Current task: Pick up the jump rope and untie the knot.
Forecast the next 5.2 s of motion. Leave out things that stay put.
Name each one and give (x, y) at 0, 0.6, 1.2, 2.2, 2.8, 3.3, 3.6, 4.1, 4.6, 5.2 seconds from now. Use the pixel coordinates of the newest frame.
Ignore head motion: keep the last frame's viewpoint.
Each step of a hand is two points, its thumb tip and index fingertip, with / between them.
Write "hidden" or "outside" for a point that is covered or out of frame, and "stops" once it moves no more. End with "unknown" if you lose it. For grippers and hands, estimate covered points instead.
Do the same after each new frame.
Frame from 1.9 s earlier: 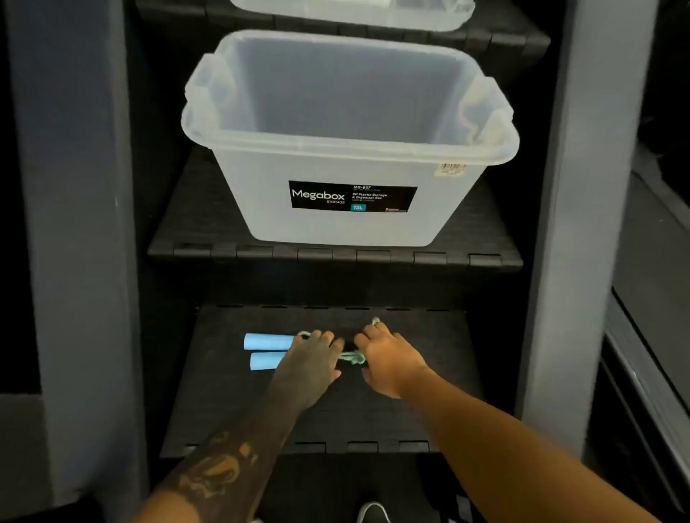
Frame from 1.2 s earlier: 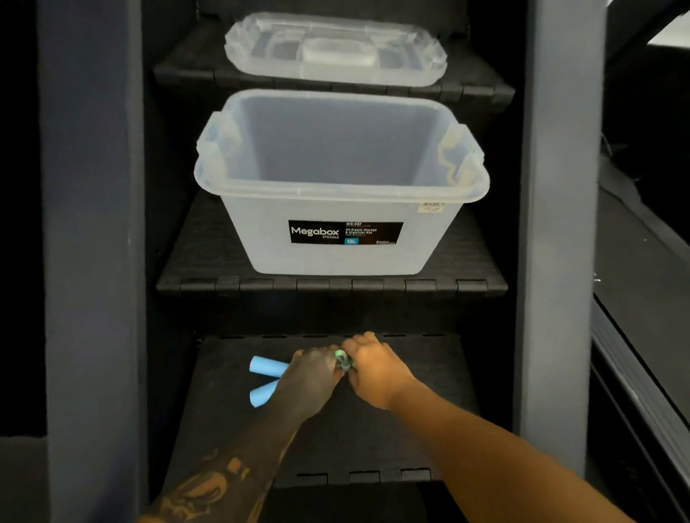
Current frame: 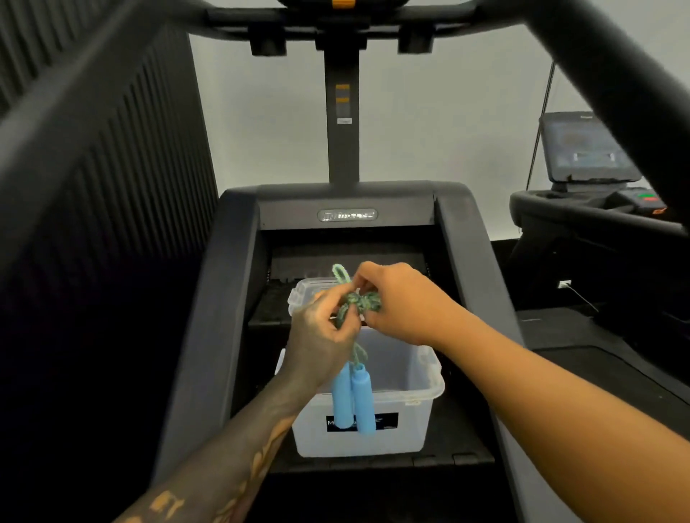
green jump rope with blue handles: (354, 329) (356, 306) (349, 279) (336, 258) (327, 264) (322, 264) (320, 266) (314, 250) (302, 251) (305, 261)
left hand: (352, 308)/(357, 282) (355, 281)/(357, 271) (333, 239)/(341, 240) (327, 235)/(322, 218) (316, 237)/(320, 224) (307, 235)/(306, 224) (312, 224)/(314, 214) (322, 208)/(327, 216) (304, 202)/(323, 218) (308, 216)/(326, 229)
right hand: (361, 312)/(357, 288) (367, 279)/(354, 265) (368, 237)/(373, 234) (330, 241)/(332, 234) (324, 238)/(333, 237) (331, 231)/(329, 233) (342, 237)/(333, 241) (322, 228)/(315, 235) (368, 185)/(361, 211) (321, 218)/(309, 198)

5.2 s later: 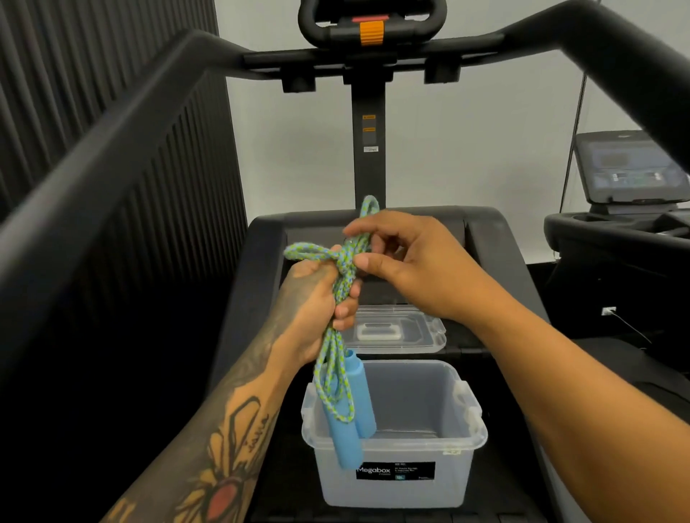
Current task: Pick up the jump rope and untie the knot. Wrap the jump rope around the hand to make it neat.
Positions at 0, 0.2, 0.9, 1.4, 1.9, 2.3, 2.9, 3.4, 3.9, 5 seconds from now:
green jump rope with blue handles: (339, 302) (337, 307) (337, 298) (339, 290) (372, 270) (356, 270) (346, 303) (320, 294) (311, 300) (328, 290)
left hand: (342, 254)/(362, 268) (335, 259)/(353, 257) (338, 245)/(347, 245) (337, 240)/(326, 218) (361, 229)/(370, 216) (337, 228)/(338, 214) (375, 244)/(355, 235) (346, 258)/(342, 273) (331, 234)/(331, 259) (343, 234)/(372, 265)
right hand: (356, 257)/(344, 237) (354, 254)/(350, 237) (334, 250)/(343, 245) (345, 246)/(357, 244) (380, 239)/(387, 239) (368, 247)/(367, 249) (383, 219)/(381, 240) (474, 160)/(511, 168) (421, 312)/(418, 297) (340, 187)/(361, 207)

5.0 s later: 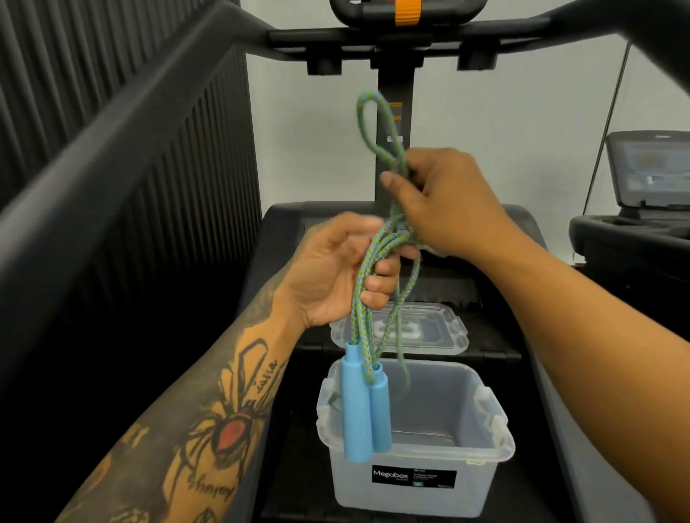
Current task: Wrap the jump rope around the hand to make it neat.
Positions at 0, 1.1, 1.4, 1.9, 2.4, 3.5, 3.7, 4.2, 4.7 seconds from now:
green jump rope with blue handles: (367, 286) (364, 301) (378, 294) (403, 305) (398, 297) (378, 292) (377, 289) (356, 281) (374, 278)
left hand: (392, 224)/(418, 261) (373, 258)/(372, 232) (382, 231)/(387, 232) (398, 233)/(408, 253) (394, 235)/(387, 253) (403, 257)/(455, 251) (399, 250)/(455, 240) (383, 239)/(418, 244) (407, 219)/(445, 253)
right hand: (385, 172)/(407, 195) (384, 253)/(385, 239) (379, 228)/(382, 220) (391, 209)/(400, 225) (388, 217)/(399, 235) (363, 211)/(371, 223) (381, 231)/(391, 252) (371, 313)/(401, 326) (366, 207)/(392, 200)

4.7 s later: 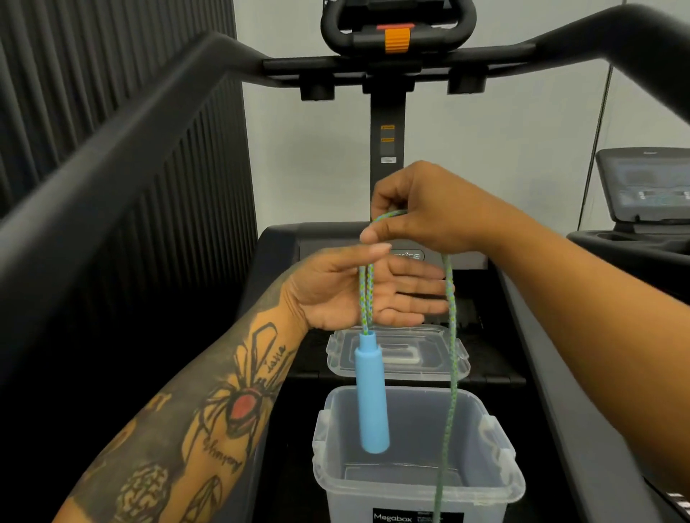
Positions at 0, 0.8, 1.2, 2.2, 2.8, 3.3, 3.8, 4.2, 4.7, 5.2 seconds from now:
green jump rope with blue handles: (368, 313) (366, 305) (353, 300) (372, 293) (357, 290) (372, 287) (365, 277) (360, 281) (375, 286) (371, 274)
left hand: (401, 252)/(442, 283) (401, 260)/(449, 275) (387, 255)/(425, 271) (410, 251)/(452, 276) (390, 248)/(425, 271) (404, 243)/(448, 271) (392, 225)/(440, 251) (389, 232)/(425, 260) (408, 249)/(448, 274) (399, 236)/(443, 254)
right hand: (358, 237)/(385, 230) (382, 275)/(389, 293) (372, 352)/(394, 364) (373, 219)/(378, 233) (384, 347)/(427, 358) (381, 217)/(390, 227) (402, 288)/(395, 298) (386, 321)/(411, 339) (379, 214)/(392, 230) (406, 280)/(394, 285)

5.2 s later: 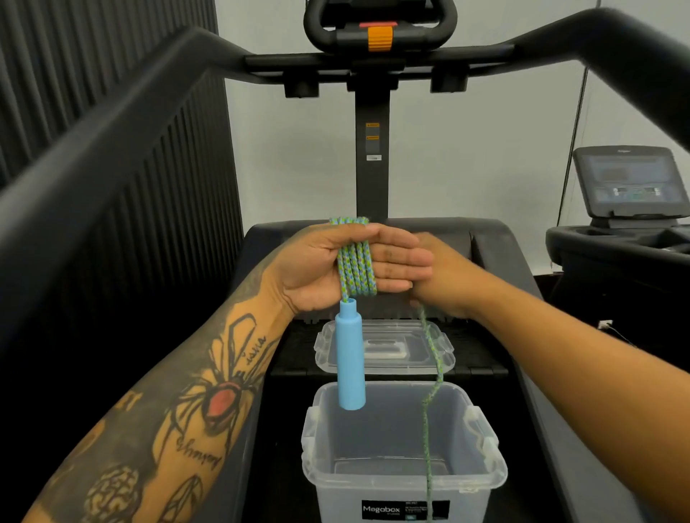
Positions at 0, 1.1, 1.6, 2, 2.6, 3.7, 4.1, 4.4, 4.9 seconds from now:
green jump rope with blue handles: (356, 270) (363, 263) (347, 260) (360, 270) (362, 265) (362, 261) (362, 254) (359, 254) (380, 262)
left hand: (382, 231)/(425, 249) (389, 227)/(427, 244) (367, 221)/(401, 237) (379, 222)/(415, 258) (388, 229)/(417, 247) (389, 227)/(409, 239) (381, 213)/(404, 222) (368, 214)/(394, 231) (403, 233)/(434, 246)
right hand: (390, 275)/(379, 280) (376, 205)/(376, 222) (377, 338)/(392, 356) (382, 211)/(394, 229) (387, 248)/(383, 265) (380, 208)/(386, 235) (373, 259)/(373, 288) (371, 324)/(402, 334) (387, 200)/(399, 215)

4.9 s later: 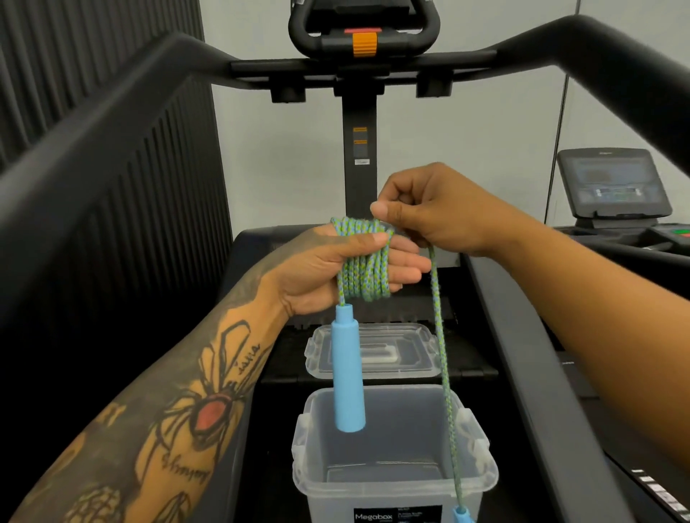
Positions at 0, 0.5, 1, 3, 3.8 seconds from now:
green jump rope with blue handles: (364, 267) (368, 260) (352, 265) (370, 297) (374, 276)
left hand: (386, 239)/(417, 251) (388, 225)/(420, 236) (374, 224)/(405, 241) (392, 298)/(404, 311) (371, 284)/(388, 267)
right hand: (371, 206)/(383, 220) (389, 258)/(380, 267) (361, 259)/(387, 280) (367, 248)/(353, 246) (383, 265)/(386, 251)

